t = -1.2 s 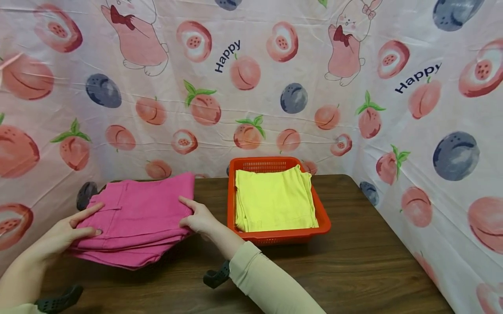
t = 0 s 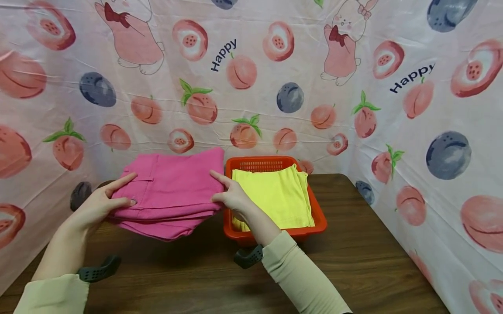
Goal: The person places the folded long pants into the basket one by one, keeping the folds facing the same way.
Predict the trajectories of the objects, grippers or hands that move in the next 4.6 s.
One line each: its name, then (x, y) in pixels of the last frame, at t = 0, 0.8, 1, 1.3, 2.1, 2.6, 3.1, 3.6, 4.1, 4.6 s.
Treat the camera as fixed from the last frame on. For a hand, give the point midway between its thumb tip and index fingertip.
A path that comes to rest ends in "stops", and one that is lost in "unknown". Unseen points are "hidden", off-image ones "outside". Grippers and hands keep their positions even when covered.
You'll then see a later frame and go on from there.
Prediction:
folded pink pants: (171, 190) (208, 179) (218, 179) (231, 179) (258, 181) (262, 183) stops
left hand: (129, 185) (168, 172) (178, 172) (192, 173) (217, 178) (221, 182) (222, 182) (218, 173) (224, 177) (221, 171)
right hand: (201, 185) (237, 175) (246, 174) (260, 175) (284, 179) (287, 180) (289, 180) (289, 177) (290, 175) (304, 164)

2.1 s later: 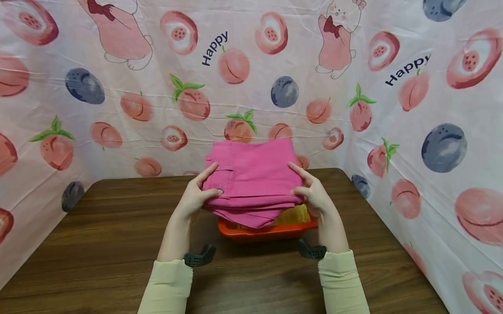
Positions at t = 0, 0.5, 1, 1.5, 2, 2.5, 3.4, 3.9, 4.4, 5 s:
folded pink pants: (253, 179) (257, 181) (258, 182) (257, 183) (257, 184) (256, 182) (242, 180) (250, 180) (249, 183) (252, 187)
left hand: (211, 176) (215, 180) (217, 180) (211, 172) (218, 175) (214, 170) (210, 169) (209, 169) (175, 166) (190, 171)
right hand: (280, 176) (283, 177) (285, 177) (285, 174) (286, 172) (299, 160) (272, 167) (274, 171) (281, 171) (285, 171)

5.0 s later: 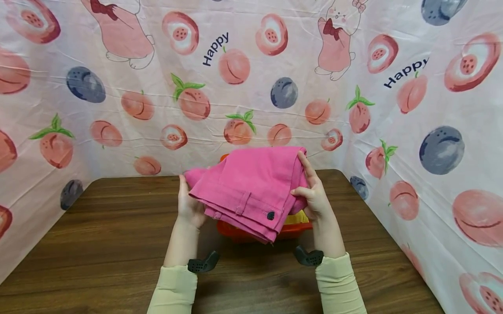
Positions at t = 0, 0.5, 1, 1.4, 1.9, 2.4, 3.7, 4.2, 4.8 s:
folded pink pants: (251, 187) (257, 190) (257, 190) (258, 186) (259, 185) (260, 184) (260, 182) (262, 179) (264, 181)
left hand: (189, 171) (194, 174) (211, 169) (214, 174) (215, 168) (216, 165) (220, 162) (224, 164) (226, 170)
right hand: (285, 171) (293, 170) (292, 167) (290, 159) (290, 156) (288, 161) (284, 165) (287, 161) (288, 164)

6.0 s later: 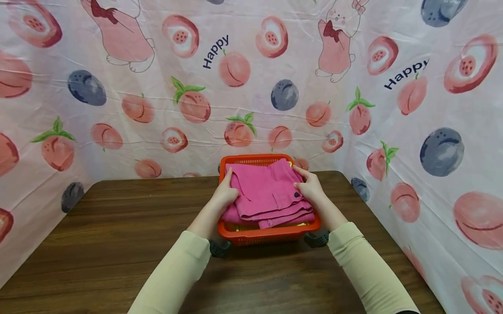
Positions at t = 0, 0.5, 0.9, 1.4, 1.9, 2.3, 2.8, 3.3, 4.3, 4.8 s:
left hand: (226, 180) (230, 185) (230, 184) (231, 180) (240, 182) (242, 195) (240, 200) (238, 203) (235, 173) (240, 178)
right hand: (285, 175) (283, 176) (281, 178) (281, 178) (277, 182) (274, 192) (275, 196) (275, 199) (265, 171) (261, 174)

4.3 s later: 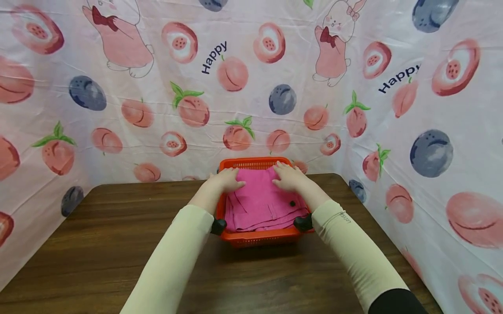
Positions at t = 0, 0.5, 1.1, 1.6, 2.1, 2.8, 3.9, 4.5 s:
left hand: (233, 175) (238, 180) (241, 188) (240, 189) (240, 189) (239, 190) (243, 211) unknown

